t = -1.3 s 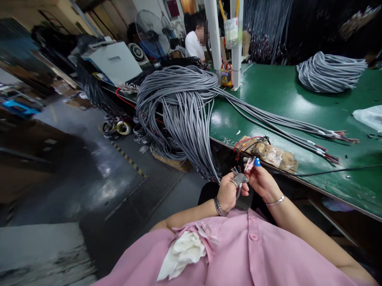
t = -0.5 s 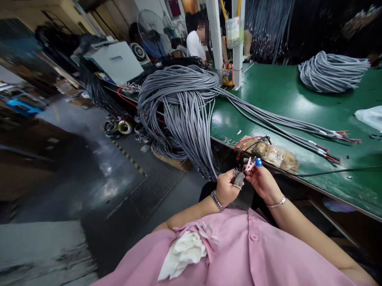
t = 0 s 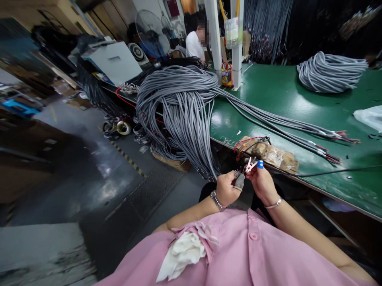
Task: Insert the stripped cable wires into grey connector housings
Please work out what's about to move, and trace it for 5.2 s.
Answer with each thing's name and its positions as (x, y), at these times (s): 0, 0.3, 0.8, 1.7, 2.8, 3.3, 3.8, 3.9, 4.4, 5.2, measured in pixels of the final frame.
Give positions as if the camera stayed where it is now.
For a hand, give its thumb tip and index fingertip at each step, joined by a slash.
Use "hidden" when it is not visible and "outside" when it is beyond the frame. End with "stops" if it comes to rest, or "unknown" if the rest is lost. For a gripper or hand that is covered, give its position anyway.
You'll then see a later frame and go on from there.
bunch of grey stripped cables: (332, 135) (332, 135) (332, 135) (338, 131) outside (327, 82) hidden (185, 168) (226, 174) (235, 195)
left hand: (244, 180)/(242, 183) (244, 180)/(242, 185) (242, 196)/(241, 191) (251, 111)/(253, 108) (300, 93)/(292, 95) unknown
right hand: (260, 162)/(250, 165) (256, 159)/(250, 162) (264, 169)/(256, 170) (305, 164)/(300, 159) (304, 163)/(298, 159) (306, 162)/(300, 157) (311, 162)/(309, 156) (310, 166)/(308, 158) (237, 180)/(234, 179) (242, 201)/(243, 203)

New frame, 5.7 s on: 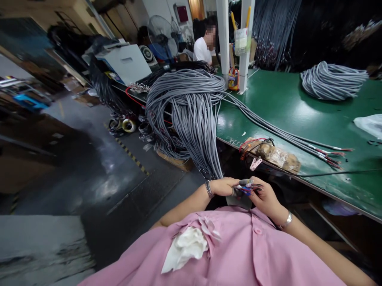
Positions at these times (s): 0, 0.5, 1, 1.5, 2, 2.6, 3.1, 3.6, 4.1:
bunch of grey stripped cables: (245, 188) (245, 187) (237, 180) (236, 177) (237, 180) (235, 178) (233, 177) (230, 174) (233, 177)
left hand: (240, 199)/(244, 195) (239, 199)/(245, 194) (244, 189)/(242, 186) (242, 183)/(238, 189) (246, 185)/(240, 189) (244, 180)/(242, 188) (244, 179)/(241, 186) (240, 175)/(240, 181) (242, 178)/(240, 187)
right hand: (246, 190)/(246, 194) (243, 191)/(241, 190) (245, 184)/(241, 183) (244, 180)/(244, 181) (246, 179)/(246, 181) (247, 178)/(246, 179) (245, 177)/(246, 180) (245, 178)/(248, 182) (246, 177)/(247, 179)

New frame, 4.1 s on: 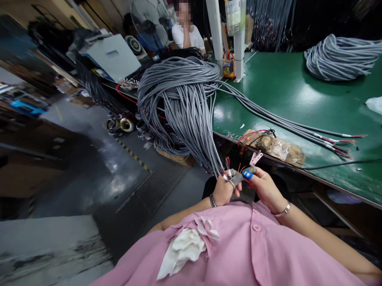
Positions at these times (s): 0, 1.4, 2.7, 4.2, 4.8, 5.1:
left hand: (242, 175)/(240, 185) (241, 175)/(238, 183) (251, 176)/(247, 184) (251, 174)/(248, 184) (249, 169)/(248, 177) (248, 170)/(248, 178)
right hand: (245, 174)/(247, 176) (253, 171)/(254, 175) (265, 152)/(252, 159) (266, 154)/(254, 160) (263, 152)/(253, 157) (262, 152)/(254, 157)

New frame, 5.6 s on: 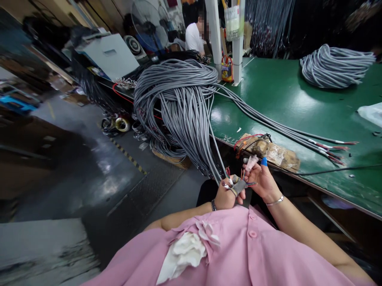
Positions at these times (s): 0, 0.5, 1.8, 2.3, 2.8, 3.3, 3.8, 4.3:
right hand: (262, 160)/(248, 164) (247, 183)/(246, 181) (244, 181)/(246, 184) (247, 183)/(247, 182) (247, 182)/(245, 182) (247, 183)/(245, 183) (249, 185)/(246, 185) (249, 185)/(246, 183)

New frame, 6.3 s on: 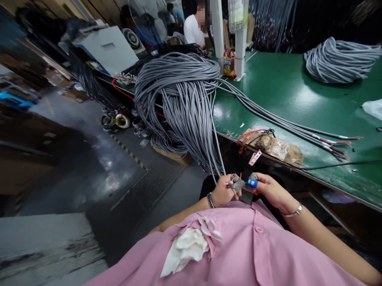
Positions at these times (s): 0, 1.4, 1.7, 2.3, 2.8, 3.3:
right hand: (250, 182)/(252, 186) (247, 183)/(249, 184) (246, 183)/(249, 183) (249, 180)/(251, 182) (251, 179)/(254, 174) (252, 179)/(250, 181)

